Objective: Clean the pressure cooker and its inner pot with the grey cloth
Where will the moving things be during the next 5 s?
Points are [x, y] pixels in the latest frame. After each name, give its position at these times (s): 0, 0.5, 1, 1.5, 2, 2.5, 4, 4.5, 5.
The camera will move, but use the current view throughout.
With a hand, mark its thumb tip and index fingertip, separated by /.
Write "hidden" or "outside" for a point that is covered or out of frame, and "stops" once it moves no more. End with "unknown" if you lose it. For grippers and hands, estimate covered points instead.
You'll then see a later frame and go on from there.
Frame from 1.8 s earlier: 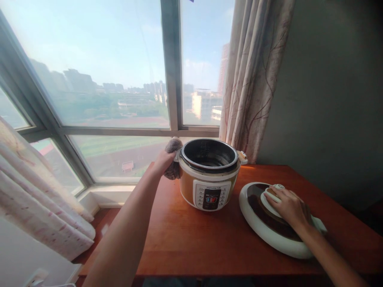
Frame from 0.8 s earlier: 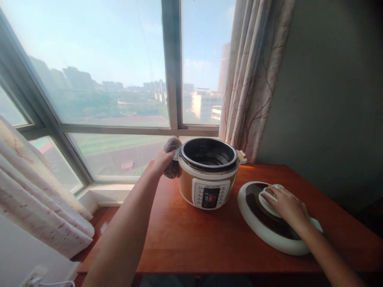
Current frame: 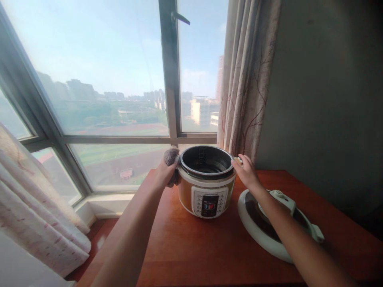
grey cloth: [172, 166] [172, 146] [189, 150] [189, 143] [191, 139] [191, 137] [162, 151] [166, 201] [173, 201]
white and gold pressure cooker body: [206, 189] [206, 189] [206, 189] [205, 176] [205, 169] [205, 170] hidden [206, 164] [206, 164]
dark metal inner pot: [206, 161] [206, 161] [206, 161] [206, 152] [205, 148] [205, 147] [207, 169] [208, 228] [208, 225]
left hand: [181, 159]/[175, 157] [176, 151]/[169, 145] [183, 158]/[183, 152] [187, 150]/[186, 143] [188, 146]/[188, 141] [188, 144]/[188, 139] [169, 160]/[160, 146] [169, 208]/[167, 193] [173, 209]/[172, 194]
right hand: [233, 160]/[236, 155] [232, 159]/[233, 155] [229, 162]/[229, 164] [226, 154]/[226, 156] [224, 149]/[224, 151] [223, 149]/[224, 151] [237, 161]/[233, 151] [241, 211]/[238, 198] [235, 212]/[233, 202]

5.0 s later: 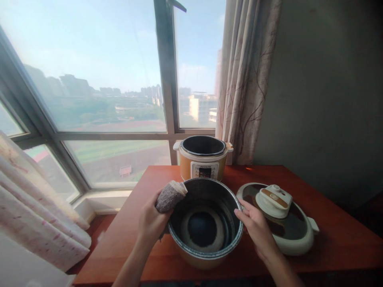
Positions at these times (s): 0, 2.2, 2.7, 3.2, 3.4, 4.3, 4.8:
grey cloth: [170, 197] [202, 197] [234, 243] [231, 249] [232, 247] [219, 239] [227, 241]
dark metal inner pot: [205, 220] [207, 217] [203, 212] [204, 212] [203, 212] [204, 212] [204, 217]
left hand: [170, 205]/[169, 190] [206, 187]/[206, 182] [253, 276]/[242, 225] [217, 259]/[213, 240] [220, 264]/[212, 241] [184, 235]/[185, 248] [177, 225]/[177, 236]
right hand: [233, 207]/[231, 197] [237, 202]/[236, 194] [238, 200]/[233, 194] [255, 223]/[249, 208] [247, 228]/[250, 205] [197, 273]/[205, 249] [231, 276]/[220, 244]

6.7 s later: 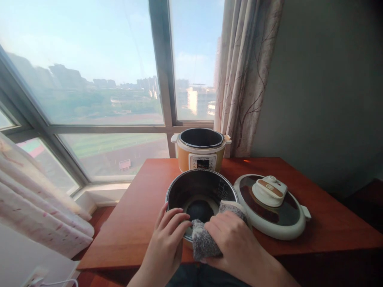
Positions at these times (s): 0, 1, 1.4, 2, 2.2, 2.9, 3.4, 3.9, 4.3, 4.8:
left hand: [183, 232]/[194, 225] [168, 203]/[174, 211] [187, 236]/[200, 231] [169, 206]/[172, 217] [164, 203]/[172, 212] [183, 225]/[192, 234] [168, 199]/[173, 208] [188, 233]/[198, 236] [180, 218]/[182, 227] [162, 203]/[172, 206]
right hand: [200, 262]/[208, 239] [214, 257]/[214, 233] [202, 254]/[208, 235] [211, 262]/[212, 232] [210, 262]/[213, 233] [207, 259]/[211, 234] [214, 256]/[213, 230] [209, 256]/[212, 232] stops

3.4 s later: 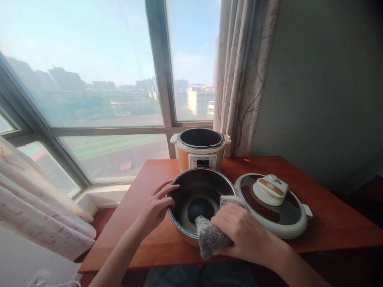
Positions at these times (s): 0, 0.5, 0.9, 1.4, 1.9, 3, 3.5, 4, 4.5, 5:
left hand: [168, 200]/[174, 209] [189, 234]/[199, 237] [181, 219]/[183, 228] [162, 204]/[173, 207] [194, 236]/[200, 238] [188, 238]/[202, 231] [190, 230]/[196, 233] [167, 206]/[171, 217] [187, 240]/[198, 239] [186, 233]/[193, 241]
right hand: [215, 257]/[214, 230] [211, 257]/[213, 232] [211, 258]/[212, 232] [210, 256]/[211, 231] [208, 256]/[212, 234] [206, 258]/[212, 237] [202, 263]/[210, 238] [213, 267]/[215, 237] [205, 263]/[213, 240] [207, 269]/[213, 239]

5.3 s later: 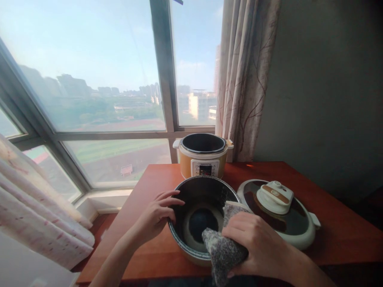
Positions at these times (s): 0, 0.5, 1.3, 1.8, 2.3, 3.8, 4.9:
grey cloth: [226, 243] [227, 242] [224, 246] [222, 243] [215, 243] [223, 247] [248, 227]
dark metal inner pot: [204, 217] [206, 216] [212, 214] [210, 213] [208, 211] [209, 216] [209, 209]
left hand: [170, 214]/[175, 227] [183, 251]/[199, 245] [179, 222]/[185, 234] [182, 231]/[193, 230] [189, 238]/[197, 247] [181, 228]/[185, 241] [245, 238]/[241, 217]
right hand: [227, 285]/[225, 246] [222, 278]/[222, 244] [226, 281]/[222, 244] [218, 275]/[222, 244] [210, 276]/[217, 247] [225, 281]/[226, 250] [259, 215]/[253, 207]

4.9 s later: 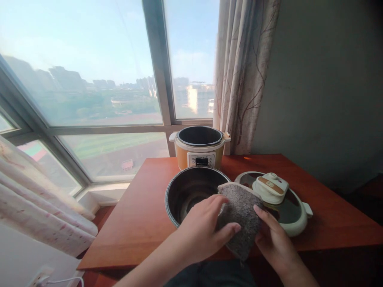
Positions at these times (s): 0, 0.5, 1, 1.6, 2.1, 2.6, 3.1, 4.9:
grey cloth: [241, 217] [231, 210] [221, 204] [220, 200] [228, 204] [221, 219] [227, 203] [227, 215]
dark metal inner pot: [197, 198] [197, 198] [202, 204] [203, 205] stops
right hand: [252, 205]/[247, 197] [224, 184]/[219, 177] [234, 189]/[229, 187] [234, 189]/[228, 184] [234, 189]/[229, 184] [234, 187]/[230, 182] [234, 186]/[230, 182] [238, 193]/[235, 185]

